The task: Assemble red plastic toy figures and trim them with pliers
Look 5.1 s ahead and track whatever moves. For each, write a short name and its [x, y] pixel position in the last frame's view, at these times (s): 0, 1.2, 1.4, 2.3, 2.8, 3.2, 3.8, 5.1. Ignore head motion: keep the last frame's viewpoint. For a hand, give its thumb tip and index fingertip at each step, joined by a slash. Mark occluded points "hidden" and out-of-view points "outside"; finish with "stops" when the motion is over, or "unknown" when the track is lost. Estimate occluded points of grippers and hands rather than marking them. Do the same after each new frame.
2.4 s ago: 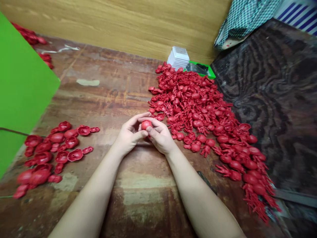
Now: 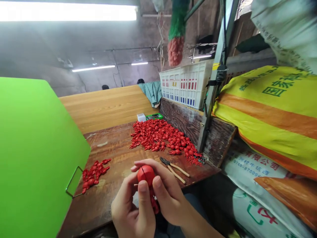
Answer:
red plastic toy figure: [148, 182] [145, 174] [150, 173] [150, 164] [169, 221] [169, 226] [170, 224] [173, 225]
left hand: [143, 182]/[145, 176] [141, 165]/[149, 168] [145, 163]/[151, 172] [148, 159]/[150, 171] [165, 203]/[165, 224] [164, 212]/[169, 235] [166, 214]/[168, 234] [171, 215]/[171, 234]
right hand: [150, 181]/[134, 168] [143, 162]/[136, 164] [147, 158]/[141, 161] [150, 160]/[147, 158] [163, 205]/[169, 225] [168, 213]/[173, 236] [169, 211]/[177, 231] [169, 218]/[181, 231]

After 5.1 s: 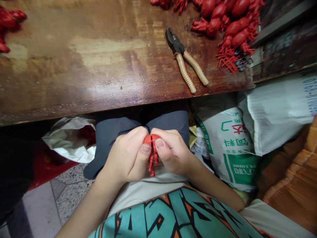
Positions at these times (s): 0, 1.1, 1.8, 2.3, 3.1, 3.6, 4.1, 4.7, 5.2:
red plastic toy figure: [152, 149] [154, 127] [169, 136] [175, 143] [192, 144] [186, 141] [173, 127] [173, 156] [166, 138]
left hand: [152, 142]/[144, 154] [152, 139]/[155, 115] [168, 146]/[167, 127] [169, 151]/[179, 137] [184, 152]/[197, 141] [183, 148]/[188, 136] [153, 137]/[160, 116] [172, 172]/[179, 142] [166, 166]/[156, 130]
right hand: [147, 144]/[161, 153] [166, 121]/[152, 135] [253, 132]/[167, 130] unknown

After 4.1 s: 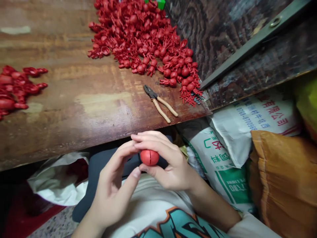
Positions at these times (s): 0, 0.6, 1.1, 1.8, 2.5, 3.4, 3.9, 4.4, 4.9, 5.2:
red plastic toy figure: [149, 157] [148, 178] [142, 166] [156, 177] [159, 176] [152, 175] [154, 178] [153, 180] [147, 178] [142, 159]
left hand: [138, 166]/[142, 150] [147, 189]/[154, 168] [144, 186]/[139, 161] [155, 191]/[156, 159] [157, 187]/[161, 157] [152, 186]/[151, 167] [161, 191]/[159, 172] [165, 196]/[158, 171] [155, 190]/[149, 168] [148, 174]/[143, 151]
right hand: [138, 170]/[132, 150] [144, 199]/[124, 163] [151, 179]/[126, 155] [151, 195]/[146, 180] [158, 171]/[148, 171] [139, 191]/[148, 181] [156, 166]/[158, 188] [153, 173]/[155, 199] [154, 161]/[146, 183] [149, 157]/[135, 160]

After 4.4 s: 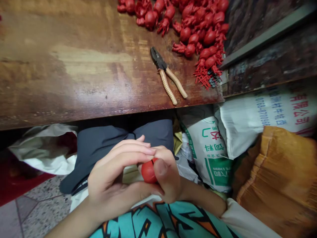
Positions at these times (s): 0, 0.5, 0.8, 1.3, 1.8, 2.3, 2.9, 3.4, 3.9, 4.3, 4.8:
red plastic toy figure: [150, 171] [142, 167] [138, 145] [160, 116] [154, 129] [145, 148] [129, 152] [129, 165] [135, 146] [145, 129] [154, 138]
left hand: [163, 191]/[157, 161] [151, 182]/[146, 156] [144, 164]/[139, 134] [151, 133]/[162, 101] [148, 143]/[155, 109] [148, 168]/[144, 135] [143, 198]/[130, 136] [135, 184]/[128, 148] [140, 156]/[121, 133] [148, 144]/[135, 131] [149, 149]/[150, 144]
right hand: [153, 166]/[149, 190] [153, 148]/[139, 170] [149, 144]/[127, 144] [162, 117]/[153, 106] [158, 134]/[147, 117] [158, 174]/[125, 129] unknown

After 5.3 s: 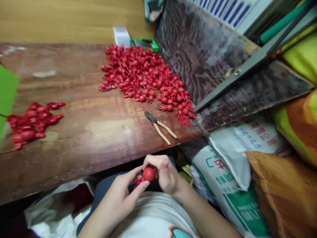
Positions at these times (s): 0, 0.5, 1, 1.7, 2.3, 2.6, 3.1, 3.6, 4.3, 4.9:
red plastic toy figure: [145, 177] [100, 166] [107, 179] [114, 190] [116, 215] [111, 229] outside outside outside outside
pliers with tan handles: [158, 126] [154, 126] [151, 192] [142, 206] [143, 224] [137, 237] outside outside outside [154, 236]
left hand: [146, 179]/[147, 170] [97, 169]/[102, 152] [109, 187]/[111, 168] [116, 193]/[119, 174] [117, 227]/[124, 193] outside/[120, 204] unknown
right hand: [160, 153]/[149, 164] [159, 128]/[159, 131] [140, 232]/[147, 191] [142, 219]/[140, 204] outside/[144, 215] outside/[140, 226] outside/[143, 235] outside/[136, 227] outside outside/[142, 225]

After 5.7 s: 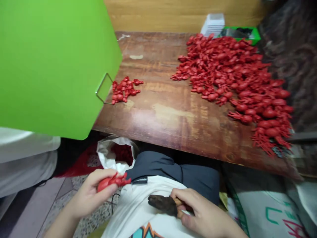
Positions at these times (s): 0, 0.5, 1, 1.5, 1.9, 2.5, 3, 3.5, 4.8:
pliers with tan handles: [172, 206] [197, 156] [196, 119] [192, 104] [195, 98] stops
red plastic half shell: hidden hidden hidden [147, 82] [155, 70] [160, 64] [158, 65] [158, 64] [161, 65]
red toy figure half with limbs: hidden hidden hidden hidden [167, 70] [169, 56] [166, 63] [162, 65] [165, 67]
left hand: [116, 179]/[118, 176] [114, 157]/[113, 155] [114, 95]/[109, 99] [144, 75]/[145, 84] [156, 66]/[156, 69] [161, 68]/[161, 71] [161, 63]/[161, 66] stops
right hand: [182, 224]/[181, 214] [192, 162]/[195, 160] [193, 121]/[199, 122] [194, 99]/[196, 100] [167, 70]/[169, 65] [160, 63]/[165, 63] [160, 64]/[166, 64] [163, 65]/[165, 66] [164, 64]/[166, 63]

